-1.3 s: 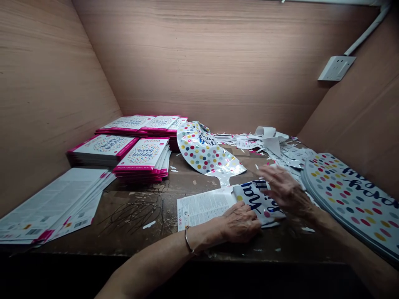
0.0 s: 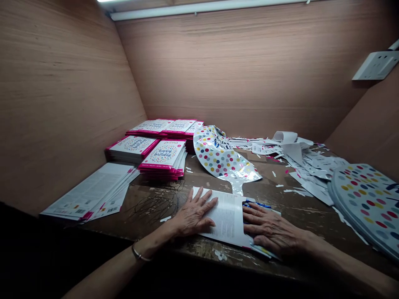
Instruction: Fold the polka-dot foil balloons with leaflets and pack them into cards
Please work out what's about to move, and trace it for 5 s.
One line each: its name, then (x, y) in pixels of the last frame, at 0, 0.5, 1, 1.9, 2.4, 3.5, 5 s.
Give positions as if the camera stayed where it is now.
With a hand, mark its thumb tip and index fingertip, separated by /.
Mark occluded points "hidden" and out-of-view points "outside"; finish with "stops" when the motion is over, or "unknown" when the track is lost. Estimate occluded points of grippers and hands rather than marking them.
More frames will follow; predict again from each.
white and pink card sleeve: (219, 217) (222, 219) (219, 213) (221, 214) (220, 213) (234, 234) (220, 229)
left hand: (216, 226)/(217, 200) (212, 226)/(215, 197) (213, 221)/(215, 199) (245, 240)/(241, 213) (239, 234)/(241, 214) (240, 251)/(236, 248) (228, 281)/(235, 269)
right hand: (251, 241)/(244, 239) (233, 231)/(232, 232) (234, 223)/(228, 220) (249, 228)/(248, 233) (249, 233)/(241, 230) outside/(300, 284) (260, 269)/(241, 251)

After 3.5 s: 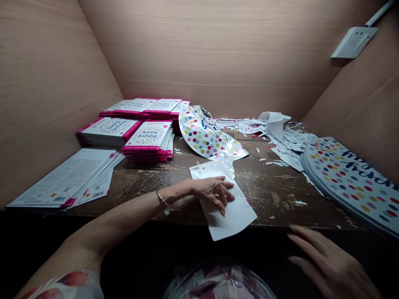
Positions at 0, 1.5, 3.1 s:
white and pink card sleeve: (223, 200) (211, 196) (209, 187)
left hand: (228, 212)/(225, 211) (219, 232)/(225, 223) (199, 181)/(190, 159)
right hand: (283, 247)/(274, 228) (245, 221)/(229, 210) (224, 175)/(221, 179)

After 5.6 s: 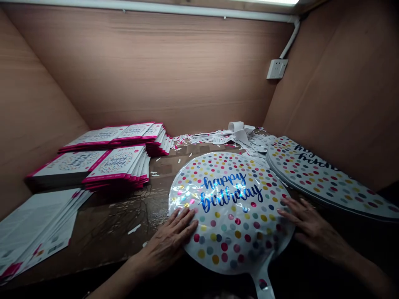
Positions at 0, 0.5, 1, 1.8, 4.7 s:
polka-dot happy birthday foil balloon: (231, 209) (229, 207) (222, 176) (218, 178) (204, 204)
left hand: (188, 244)/(200, 224) (180, 234)/(194, 223) (185, 188)/(181, 197) (183, 177)/(177, 183) unknown
right hand: (300, 230)/(283, 213) (284, 218)/(266, 209) (262, 179)/(261, 186) (257, 176)/(259, 181) (238, 245)/(220, 241)

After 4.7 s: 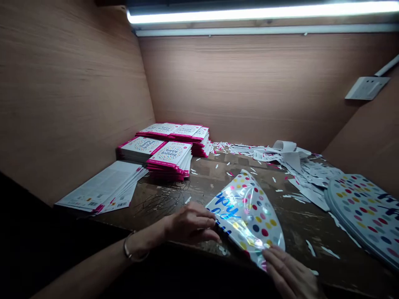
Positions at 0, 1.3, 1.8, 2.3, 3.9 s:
polka-dot happy birthday foil balloon: (248, 216) (251, 224) (251, 232) (246, 208) (259, 198)
right hand: (280, 281)/(259, 264) (266, 182)/(257, 182) (263, 203)/(253, 194) (274, 190)/(265, 185) (271, 203)/(268, 202)

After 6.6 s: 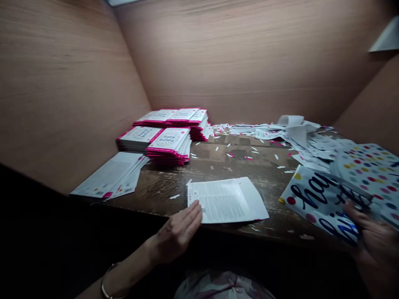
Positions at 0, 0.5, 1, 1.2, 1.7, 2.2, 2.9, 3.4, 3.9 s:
polka-dot happy birthday foil balloon: hidden (317, 217) (302, 198) (293, 192) (281, 197) (274, 190) (266, 200) (258, 205) hidden
white and pink card sleeve: (224, 201) (231, 194) (229, 193) (228, 192) (225, 192) (226, 193) (229, 192) (228, 198) (227, 197)
left hand: (190, 228)/(204, 218) (275, 233)/(263, 215) (277, 231)/(260, 210) (279, 229)/(261, 211) (277, 223)/(265, 215) (271, 217)/(266, 214) (233, 194)/(231, 183) (222, 202)/(224, 181) (222, 200)/(223, 182)

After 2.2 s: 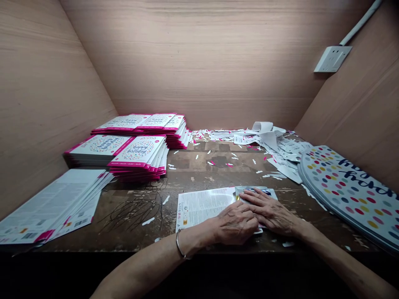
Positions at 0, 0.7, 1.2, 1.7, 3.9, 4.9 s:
polka-dot happy birthday foil balloon: (256, 199) (250, 212) (242, 218) hidden hidden hidden
white and pink card sleeve: (209, 208) (212, 208) (212, 214) (211, 213) (223, 212) (214, 208)
left hand: (256, 230)/(251, 227) (217, 209)/(214, 197) (205, 221)/(206, 195) (205, 218)/(206, 196) (233, 241)/(228, 231) (226, 269)/(221, 231)
right hand: (252, 215)/(238, 204) (240, 210)/(228, 207) (231, 226)/(226, 231) (229, 218)/(218, 214) (301, 297)/(286, 274) (231, 233)/(227, 233)

